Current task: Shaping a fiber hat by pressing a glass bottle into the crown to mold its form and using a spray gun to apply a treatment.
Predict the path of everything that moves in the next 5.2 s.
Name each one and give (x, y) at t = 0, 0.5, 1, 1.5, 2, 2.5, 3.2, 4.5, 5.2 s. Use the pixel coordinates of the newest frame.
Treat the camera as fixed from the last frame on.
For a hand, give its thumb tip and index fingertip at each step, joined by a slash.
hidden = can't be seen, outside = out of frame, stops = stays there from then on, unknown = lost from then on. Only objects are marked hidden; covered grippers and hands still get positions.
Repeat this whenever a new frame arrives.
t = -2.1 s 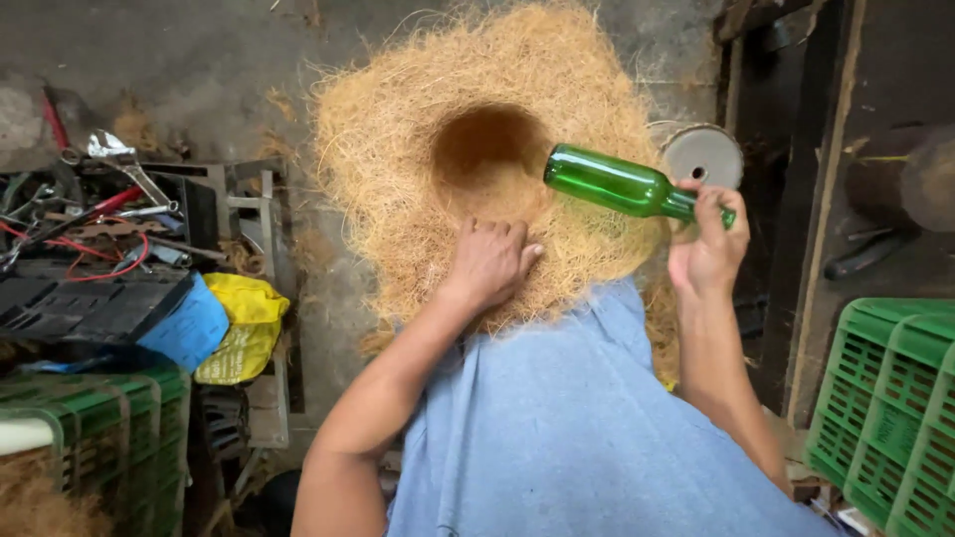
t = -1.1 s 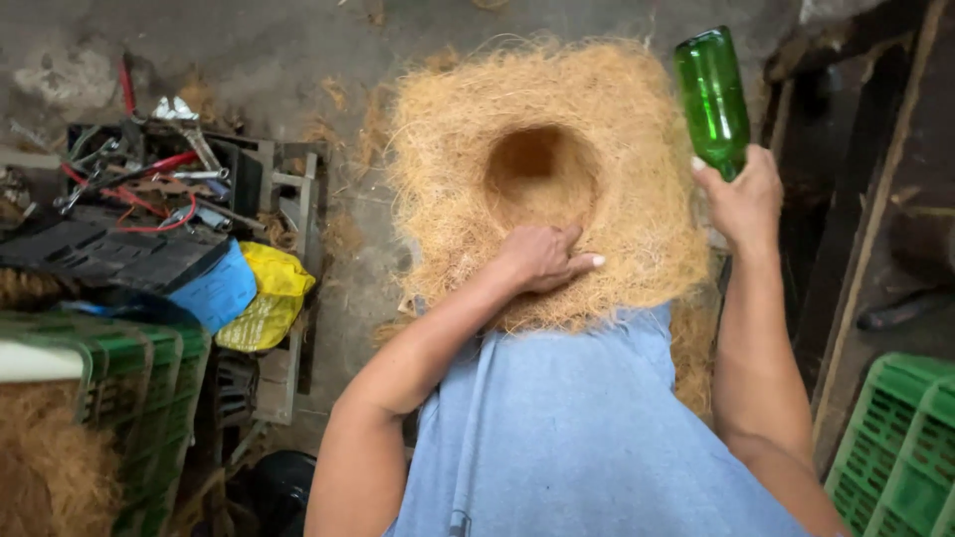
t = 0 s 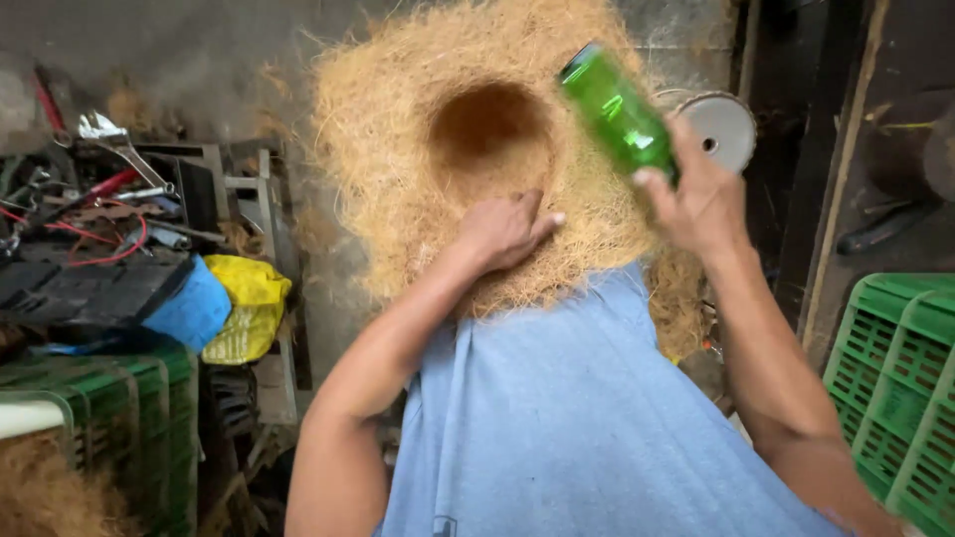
coconut fiber hat: (489, 152) (488, 167) (490, 180) (488, 169) (506, 168) (496, 169) (500, 157) stops
green glass bottle: (619, 116) (531, 200) (537, 279) (506, 261) (436, 209) (406, 286) (481, 274) (455, 54) (385, 81)
left hand: (562, 218)/(535, 205) (534, 134)/(514, 147) (517, 319)/(519, 263) (487, 234)/(481, 204) (437, 168)/(424, 138) (393, 277)/(382, 240) (436, 202)/(406, 152) (545, 235)/(510, 245) (536, 233)/(507, 237)
right hand: (632, 176)/(658, 114) (567, 223)/(561, 183) (577, 296)/(544, 273) (545, 268)/(515, 219) (456, 226)/(442, 174) (430, 303)/(387, 275) (546, 297)/(511, 236) (494, 83)/(526, 78) (420, 101)/(449, 80)

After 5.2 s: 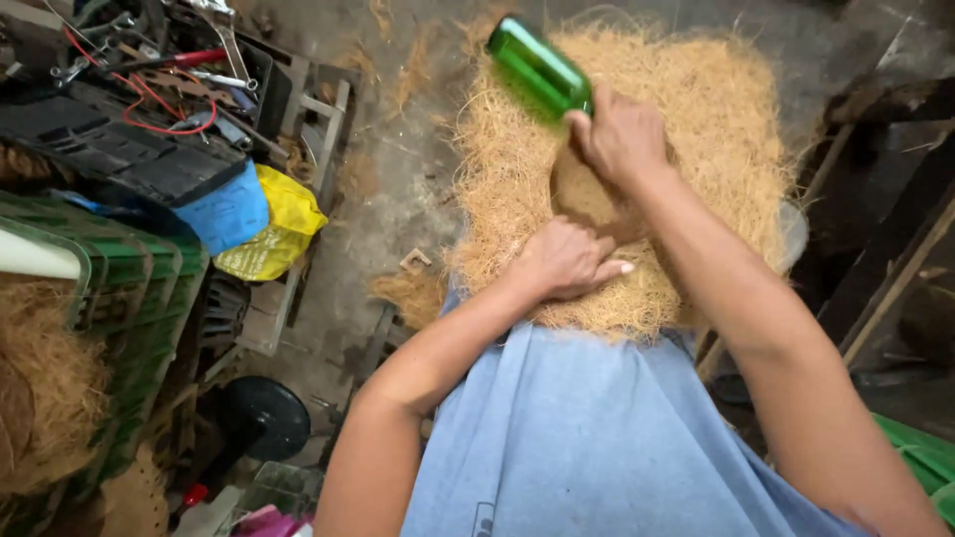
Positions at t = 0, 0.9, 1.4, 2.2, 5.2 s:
coconut fiber hat: (619, 186) (611, 179) (609, 176) (649, 148) hidden
green glass bottle: (540, 70) (795, 75) (775, 75) outside hidden
left hand: (634, 268)/(592, 260) (502, 139)/(438, 111) (512, 146)/(488, 137) (530, 138)/(492, 100) outside
right hand: (569, 103)/(596, 93) (752, 146)/(789, 141) (751, 160)/(797, 139) (851, 143)/(949, 118) unknown

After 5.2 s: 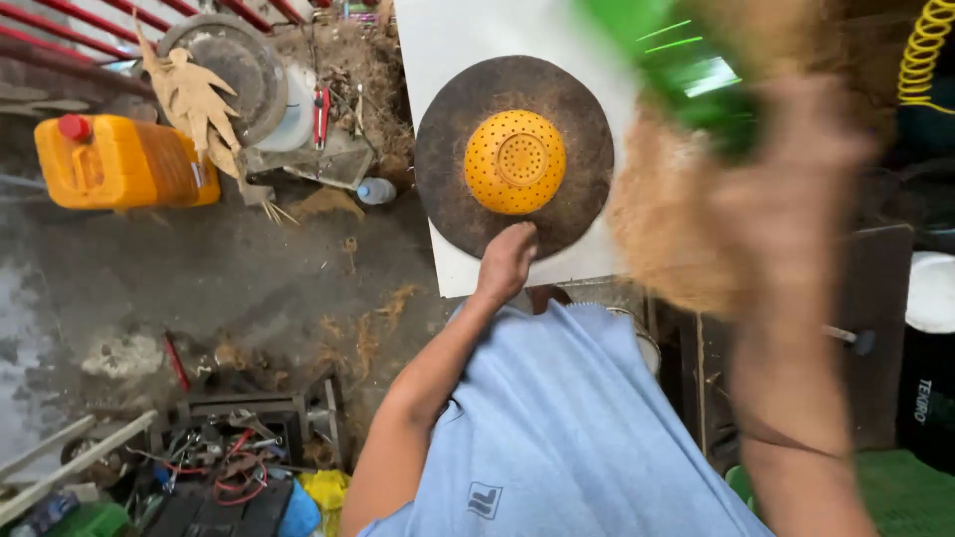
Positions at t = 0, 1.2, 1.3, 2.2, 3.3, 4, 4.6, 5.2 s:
coconut fiber hat: (689, 201) (519, 160) (518, 161) (510, 157) (510, 157) (510, 157) (519, 151) (524, 157)
green glass bottle: (675, 63) (727, 183) (736, 184) (786, 346) (813, 361) hidden hidden hidden
left hand: (532, 250)/(534, 226) (441, 211)/(425, 197) (435, 212)/(412, 208) (622, 308)/(630, 289) (702, 321)/(690, 308) (487, 264)/(469, 256) (449, 215)/(418, 214) (477, 258)/(468, 259)
right hand: (740, 131)/(751, 63) (745, 212)/(771, 213) (752, 212)/(777, 217) (804, 369)/(806, 371) (839, 375)/(865, 378) (669, 208)/(681, 167) (662, 169)/(666, 155) (641, 147)/(655, 134)

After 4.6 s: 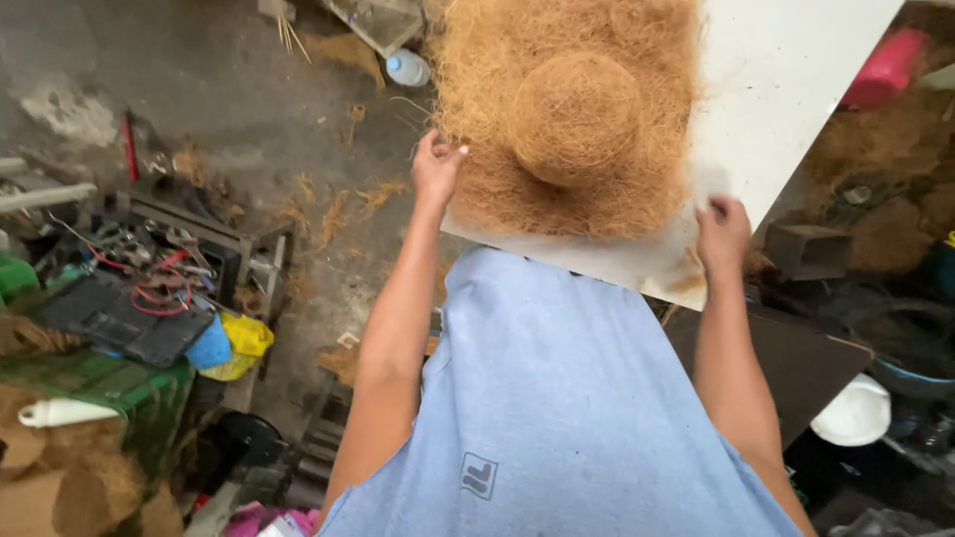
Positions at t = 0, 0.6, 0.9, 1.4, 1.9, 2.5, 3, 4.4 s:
coconut fiber hat: (571, 116) (573, 122) (574, 121) (567, 131) (566, 129) (569, 123) (572, 129) (571, 144)
left hand: (467, 150)/(436, 131) (475, 206)/(466, 202) (480, 217)/(473, 213) (549, 260)/(540, 260) (445, 144)/(434, 132) (459, 137)/(449, 131) (456, 161)/(448, 161) (527, 233)/(523, 235)
right hand: (699, 209)/(711, 196) (693, 176)/(713, 169) (645, 216)/(641, 221) (603, 227)/(609, 225) (653, 190)/(656, 187) (675, 145)/(680, 156) (672, 163)/(679, 162) (575, 245)/(578, 245)

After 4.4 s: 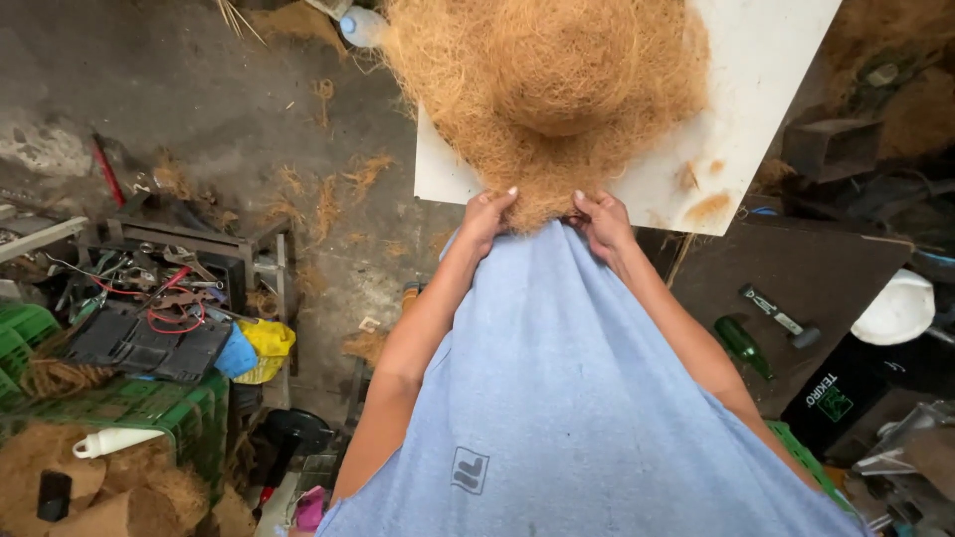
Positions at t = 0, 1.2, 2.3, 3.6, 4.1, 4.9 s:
coconut fiber hat: (552, 82) (552, 76) (542, 68) stops
left hand: (520, 190)/(517, 193) (538, 187)/(526, 183) (444, 153)/(435, 174) (440, 155)/(435, 165) (483, 170)/(482, 173) (424, 166)/(419, 168)
right hand: (573, 193)/(578, 193) (572, 186)/(582, 180) (543, 86)/(526, 36) (477, 156)/(459, 120) (536, 161)/(520, 138) (618, 157)/(616, 139)

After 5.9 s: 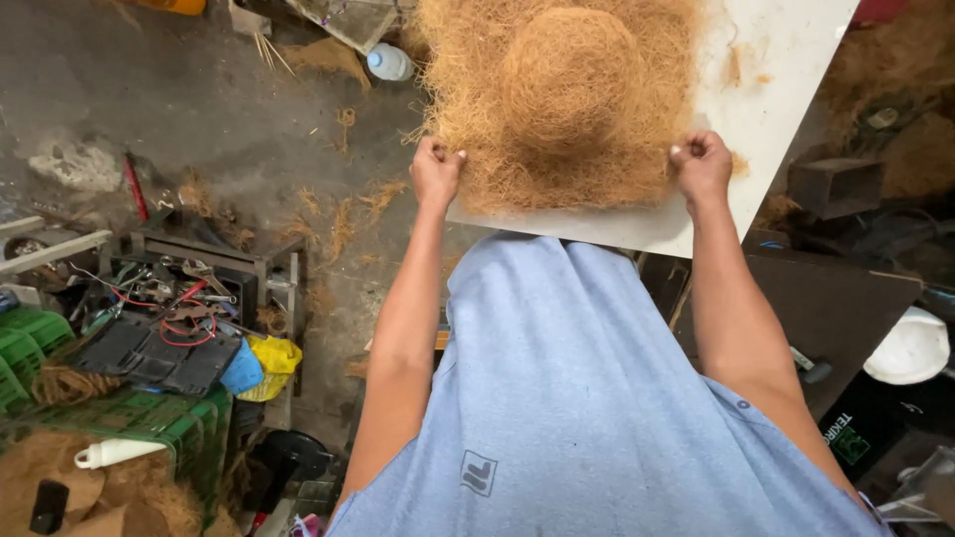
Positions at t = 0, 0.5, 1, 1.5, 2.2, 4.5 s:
coconut fiber hat: (564, 90) (565, 87) (565, 87) (565, 80) (559, 88) (639, 117)
left hand: (462, 155)/(446, 148) (445, 152)/(415, 131) (530, 135)/(492, 86) (549, 125)/(510, 78) (505, 191)/(481, 147) (881, 225)/(878, 174)
right hand: (672, 147)/(683, 138) (684, 161)/(709, 146) (645, 106)/(659, 77) (620, 104)/(641, 74) (622, 184)/(642, 146) unknown

